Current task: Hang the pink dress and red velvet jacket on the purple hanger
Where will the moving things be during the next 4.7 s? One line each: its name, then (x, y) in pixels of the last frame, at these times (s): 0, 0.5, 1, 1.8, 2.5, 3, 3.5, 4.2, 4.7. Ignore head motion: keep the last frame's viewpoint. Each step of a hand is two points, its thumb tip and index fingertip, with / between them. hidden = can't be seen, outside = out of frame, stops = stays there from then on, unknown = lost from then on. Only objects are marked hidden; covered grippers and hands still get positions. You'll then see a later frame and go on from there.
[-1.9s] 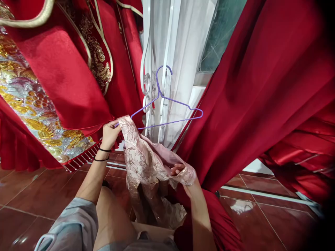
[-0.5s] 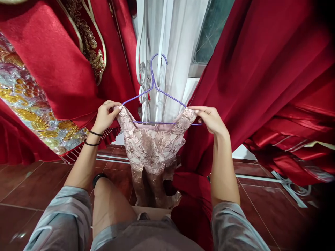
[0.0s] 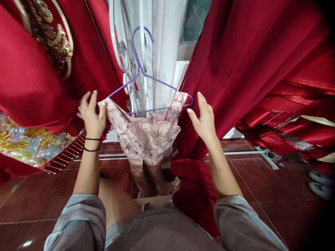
pink brocade dress: (149, 148) (147, 145) (147, 145) (147, 145) (147, 145) (147, 145) (147, 145) (151, 145) (144, 154)
red velvet jacket: (194, 192) (197, 194) (169, 172) (146, 169) (135, 160) (137, 164) (156, 161) (191, 168) (194, 144)
purple hanger: (141, 73) (141, 73) (141, 73) (141, 73) (141, 73) (141, 73) (141, 73) (142, 73) (135, 70)
left hand: (102, 105)/(98, 95) (122, 161)/(125, 160) (149, 160)/(144, 141) (127, 156)/(131, 142) (101, 138)/(103, 136) (97, 138)/(102, 140) (121, 185)/(135, 176) (151, 115)/(151, 108) (142, 123)/(142, 127)
right hand: (191, 111)/(194, 98) (209, 182)/(208, 182) (180, 155)/(170, 141) (154, 158)/(148, 139) (154, 125)/(157, 127) (155, 150)/(153, 145) unknown

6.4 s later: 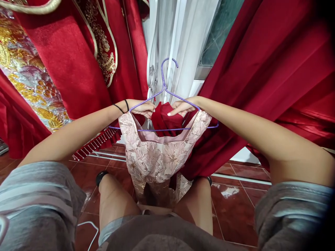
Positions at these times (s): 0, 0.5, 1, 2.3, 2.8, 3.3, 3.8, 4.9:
red velvet jacket: (166, 120) (169, 110) (162, 108) (190, 151) (174, 130) (161, 112) (160, 115) (157, 121)
left hand: (156, 113)/(156, 115) (160, 91)/(165, 100) (148, 98)/(149, 98) (126, 116)/(125, 116) unknown

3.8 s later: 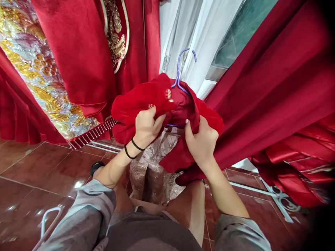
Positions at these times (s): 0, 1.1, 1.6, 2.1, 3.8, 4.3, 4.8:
red velvet jacket: (167, 110) (163, 116) (169, 122) (161, 119) (165, 122) stops
left hand: (158, 108)/(157, 118) (129, 108)/(124, 98) (121, 130)/(120, 130) (128, 148)/(133, 151) (130, 93)/(130, 106) unknown
right hand: (186, 121)/(190, 117) (183, 129)/(182, 125) (151, 145)/(154, 141) (137, 164)/(134, 169) (209, 111)/(199, 118) unknown

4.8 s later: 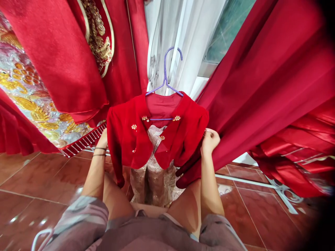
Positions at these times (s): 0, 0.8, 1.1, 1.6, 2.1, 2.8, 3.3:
red velvet jacket: (158, 124) (161, 118) (161, 118) (159, 131) (159, 128) stops
left hand: (112, 125)/(114, 129) (142, 129)/(136, 119) (149, 131)/(147, 137) (171, 113)/(172, 121) (149, 128)/(147, 129) (144, 123)/(142, 124) (143, 122)/(140, 122)
right hand: (208, 129)/(205, 130) (168, 141)/(175, 134) (179, 145)/(179, 143) (164, 153)/(168, 149) (158, 158)/(158, 156) (169, 162)/(171, 163) (173, 161)/(174, 163)

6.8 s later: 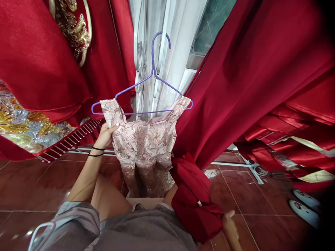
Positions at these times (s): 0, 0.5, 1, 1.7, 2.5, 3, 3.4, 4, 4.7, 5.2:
pink brocade dress: (147, 150) (145, 151) (146, 149) (147, 149) (141, 175) (141, 177) (137, 172) (142, 166) (142, 157) (146, 152)
red velvet jacket: (195, 199) (192, 198) (188, 201) (179, 179) stops
left hand: (120, 127)/(118, 122) (121, 127)/(119, 123) (109, 118)/(107, 112) (94, 106)/(96, 104) unknown
right hand: (224, 201)/(226, 195) (193, 192)/(190, 178) (193, 190)/(185, 178) (194, 107)/(191, 106) (148, 166)/(148, 169) (152, 167)/(152, 171) (153, 158)/(153, 160) (167, 143)/(168, 134) (173, 134)/(175, 127) (192, 119)/(193, 114)

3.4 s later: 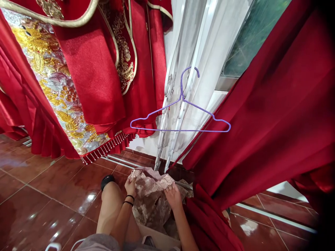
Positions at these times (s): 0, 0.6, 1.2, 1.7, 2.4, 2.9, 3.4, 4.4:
pink brocade dress: (153, 194) (159, 189) (160, 178) (165, 174) (173, 166) (165, 170) (166, 171) (165, 161)
red velvet jacket: (209, 223) (209, 223) (209, 223) (209, 223) (209, 223) (209, 223) (209, 223) (215, 247)
purple hanger: (182, 98) (182, 98) (183, 98) (181, 99) (177, 97) (176, 97) (176, 98) (181, 98)
right hand: (172, 182)/(171, 184) (189, 169)/(192, 158) (197, 160)/(200, 152) (223, 145)/(223, 139) (223, 112)/(222, 107) (215, 126)/(211, 118) (208, 127)/(206, 123) outside

